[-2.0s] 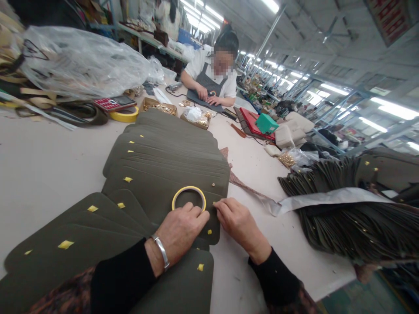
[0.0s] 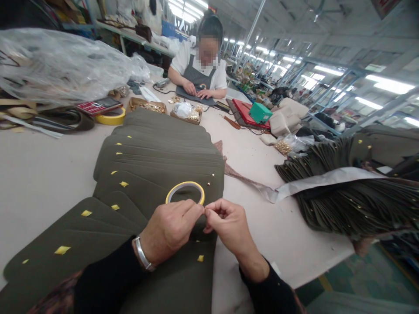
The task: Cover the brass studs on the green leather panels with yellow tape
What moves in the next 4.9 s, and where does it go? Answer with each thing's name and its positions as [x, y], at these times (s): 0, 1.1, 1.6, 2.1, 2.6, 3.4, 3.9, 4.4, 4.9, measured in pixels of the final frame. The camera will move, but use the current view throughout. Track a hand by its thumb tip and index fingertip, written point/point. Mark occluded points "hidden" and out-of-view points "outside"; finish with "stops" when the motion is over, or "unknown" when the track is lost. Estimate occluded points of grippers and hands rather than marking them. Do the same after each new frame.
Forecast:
left hand: [201, 216]/[201, 221] [195, 212]/[196, 216] [193, 213]/[196, 216] [193, 213]/[195, 216] [196, 207]/[204, 198] [194, 207]/[198, 207] [196, 205]/[200, 193] [192, 205]/[195, 211] [193, 209]/[196, 213]
right hand: [206, 210]/[206, 213] [209, 211]/[206, 216] [214, 207]/[209, 200] [207, 210]/[208, 215] [214, 207]/[207, 201] [209, 209]/[203, 213] [205, 207]/[197, 204] [205, 207]/[200, 212] [211, 187]/[207, 190]

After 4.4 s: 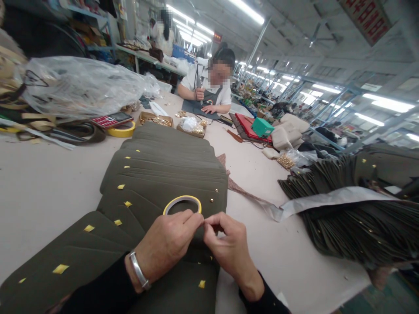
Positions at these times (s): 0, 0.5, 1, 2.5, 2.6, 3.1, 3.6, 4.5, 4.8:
small yellow tape piece: hidden hidden hidden hidden hidden [221, 207] [217, 224] [211, 234] [211, 234]
left hand: [196, 224]/[199, 230] [196, 226]/[199, 230] [196, 229]/[199, 232] [199, 225]/[207, 211] [199, 224]/[204, 218] [199, 218]/[200, 221] [197, 219]/[199, 223] [197, 223]/[199, 226] [196, 223]/[198, 226]
right hand: [209, 226]/[204, 231] [215, 203]/[211, 206] [218, 200]/[219, 191] [210, 223]/[203, 227] [210, 222]/[204, 226] [221, 207]/[220, 209] [219, 222]/[218, 225] [219, 236]/[214, 239] [215, 236]/[214, 242]

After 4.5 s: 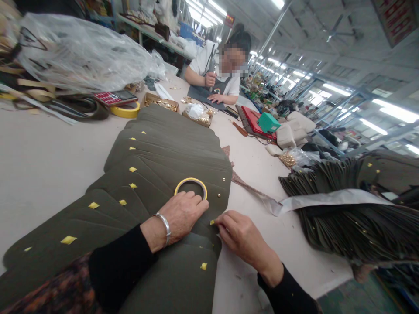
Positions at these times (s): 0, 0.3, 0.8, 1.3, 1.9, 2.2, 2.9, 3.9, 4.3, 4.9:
yellow tape roll: [191, 193] [190, 193] [195, 195] [197, 200] [200, 200] [192, 195] [191, 195] [198, 197] [202, 196] [191, 185]
small yellow tape piece: hidden hidden hidden hidden [221, 201] [219, 196] [217, 196] hidden hidden [213, 224]
left hand: [199, 210]/[200, 213] [198, 210]/[200, 213] [205, 212]/[216, 202] [207, 216]/[216, 201] [212, 216]/[210, 223] [201, 214]/[204, 217] [200, 215]/[203, 218] [212, 211]/[219, 191] [211, 212]/[218, 206] [205, 202]/[206, 204]
right hand: [221, 224]/[215, 226] [215, 223]/[214, 229] [217, 219]/[210, 218] [216, 216]/[209, 219] [222, 200]/[221, 203] [221, 197]/[218, 199] [222, 200]/[217, 201] [223, 210]/[216, 204] [223, 212]/[216, 215] [229, 194]/[227, 198]

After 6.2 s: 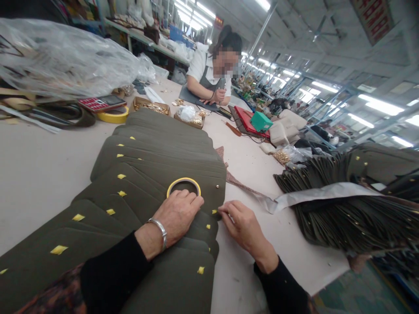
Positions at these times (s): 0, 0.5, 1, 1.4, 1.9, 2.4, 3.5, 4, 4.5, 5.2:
yellow tape roll: [183, 193] [187, 190] [195, 199] [195, 198] [191, 198] [187, 195] [190, 190] [193, 194] [187, 194] [184, 189]
small yellow tape piece: hidden hidden hidden hidden [219, 198] [214, 192] [211, 212] hidden hidden [209, 230]
left hand: [197, 207]/[198, 209] [197, 207]/[201, 208] [205, 213]/[215, 193] [206, 214]/[214, 207] [203, 213]/[203, 219] [197, 214]/[199, 217] [201, 206]/[205, 206] [205, 209]/[211, 192] [203, 206]/[203, 210] [195, 204]/[198, 205]
right hand: [222, 212]/[217, 212] [217, 209]/[214, 216] [220, 212]/[213, 204] [217, 215]/[209, 218] [219, 196]/[218, 199] [216, 192]/[213, 195] [217, 212]/[210, 217] [213, 207]/[205, 208] [213, 206]/[208, 209] [213, 193]/[210, 197]

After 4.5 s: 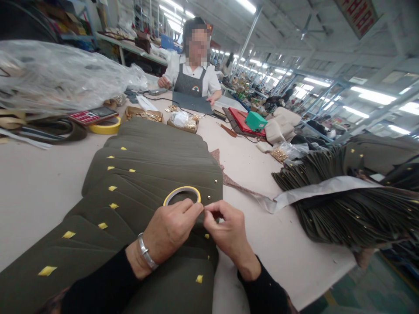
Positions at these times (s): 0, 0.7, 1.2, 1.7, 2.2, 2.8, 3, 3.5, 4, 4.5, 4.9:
small yellow tape piece: hidden hidden hidden hidden hidden hidden hidden [213, 215] [208, 223] [205, 224] [208, 221]
left hand: [198, 213]/[199, 216] [191, 210]/[195, 211] [193, 208]/[195, 210] [191, 210]/[194, 213] [197, 213]/[207, 202] [200, 221]/[207, 207] [199, 217]/[200, 218] [196, 216]/[198, 218] [197, 221]/[199, 225] stops
right hand: [209, 211]/[204, 215] [210, 198]/[207, 201] [209, 201]/[205, 202] [212, 194]/[208, 194] [212, 208]/[203, 204] [211, 218]/[205, 221] [211, 219]/[205, 222] [217, 211]/[217, 214] [214, 219]/[214, 223] [213, 222]/[209, 225] [216, 226]/[212, 230]

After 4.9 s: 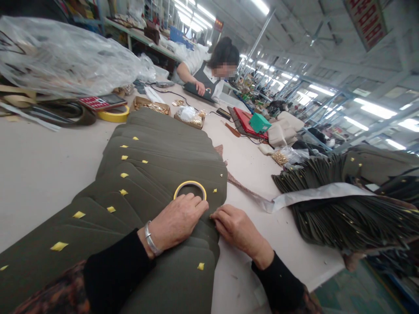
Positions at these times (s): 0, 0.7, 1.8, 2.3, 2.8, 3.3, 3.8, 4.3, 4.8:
yellow tape roll: [190, 196] [196, 195] [206, 189] [192, 184] [191, 186] [192, 186] [194, 185] [198, 185] [201, 186]
small yellow tape piece: [215, 212] [224, 206] stops
left hand: [202, 212]/[203, 216] [203, 211]/[212, 209] [219, 201]/[217, 207] [205, 196]/[205, 200] [205, 198]/[205, 202] [205, 199]/[204, 203] [208, 199]/[208, 205] [209, 198]/[219, 184] [211, 202]/[220, 189]
right hand: [218, 220]/[213, 223] [222, 210]/[215, 214] [225, 194]/[223, 197] [225, 192]/[222, 195] [221, 200]/[217, 201] [229, 199]/[226, 200] [222, 198]/[217, 200] [225, 198]/[220, 195] [220, 201]/[213, 204]

